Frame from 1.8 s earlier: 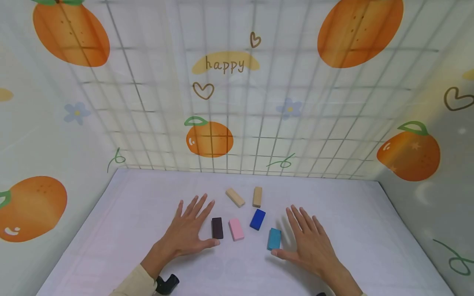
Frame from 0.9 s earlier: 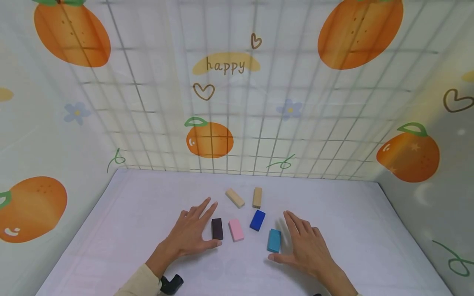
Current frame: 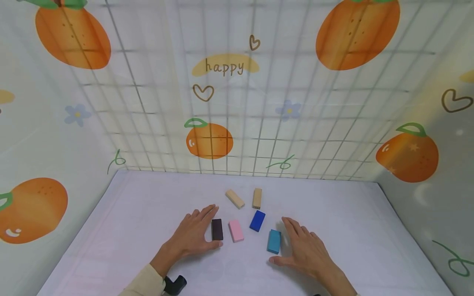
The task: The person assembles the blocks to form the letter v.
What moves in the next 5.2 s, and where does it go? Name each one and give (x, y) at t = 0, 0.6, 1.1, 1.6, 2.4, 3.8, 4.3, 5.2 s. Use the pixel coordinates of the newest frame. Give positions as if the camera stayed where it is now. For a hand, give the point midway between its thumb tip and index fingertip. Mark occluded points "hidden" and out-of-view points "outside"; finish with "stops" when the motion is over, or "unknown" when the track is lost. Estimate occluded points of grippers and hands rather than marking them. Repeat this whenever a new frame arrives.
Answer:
light blue block: (274, 242) (274, 242) (274, 242) (274, 242) (274, 242) (267, 256) (266, 262) (264, 268)
right hand: (289, 234) (288, 237) (288, 239) (287, 239) (287, 239) (281, 255) (280, 262) (278, 267)

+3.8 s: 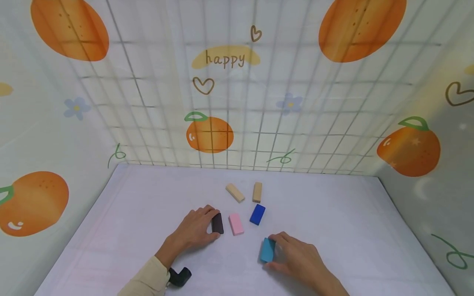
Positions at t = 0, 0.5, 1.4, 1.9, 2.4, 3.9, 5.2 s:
light blue block: (267, 250) (266, 255) (264, 261) stops
dark brown block: (218, 224) (217, 223) (217, 223) (217, 223) (218, 223) (231, 245) (243, 254)
right hand: (281, 249) (280, 255) (278, 260) stops

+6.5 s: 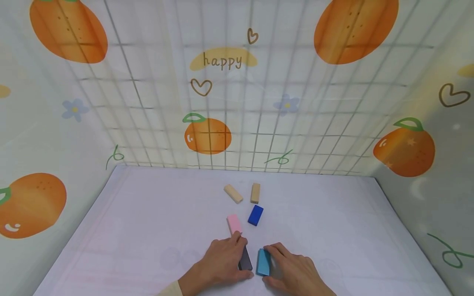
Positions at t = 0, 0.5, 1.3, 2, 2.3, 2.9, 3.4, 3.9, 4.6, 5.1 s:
left hand: (264, 254) (264, 255) (265, 258) (265, 258) (265, 258) (265, 258) (268, 255) (273, 257) stops
right hand: (278, 260) (276, 262) (275, 263) (276, 264) (276, 264) (275, 264) (277, 261) (285, 247) (288, 232) (288, 230)

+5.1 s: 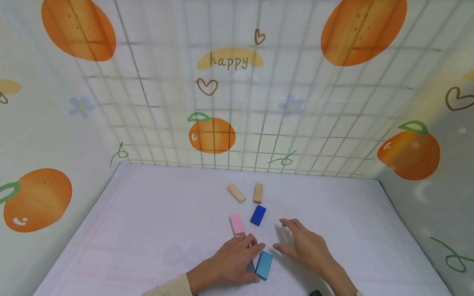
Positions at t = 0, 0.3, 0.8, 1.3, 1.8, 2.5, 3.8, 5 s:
right hand: (290, 230) (289, 228) (286, 226) (284, 225) (282, 223) (282, 219) (275, 215) (277, 215)

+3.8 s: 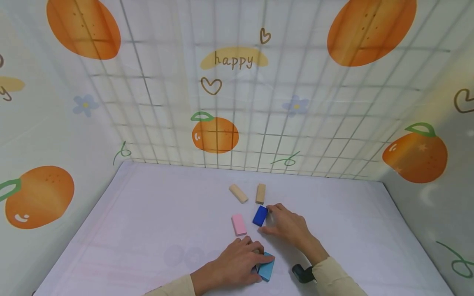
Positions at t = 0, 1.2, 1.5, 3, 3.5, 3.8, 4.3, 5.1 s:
dark blue block: (260, 216) (264, 217) (266, 219) (275, 234) (274, 239) stops
right hand: (278, 216) (280, 216) (281, 218) (290, 233) (290, 237) (289, 237) stops

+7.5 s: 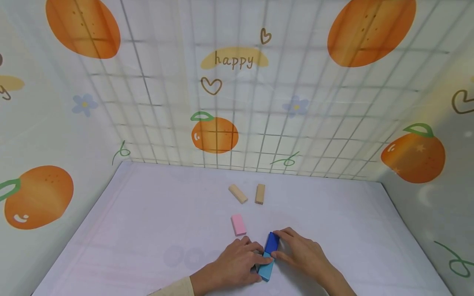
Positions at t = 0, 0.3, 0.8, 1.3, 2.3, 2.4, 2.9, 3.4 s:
right hand: (286, 241) (286, 240) (283, 226) (281, 216) (277, 205) (277, 205) (276, 200) (276, 197)

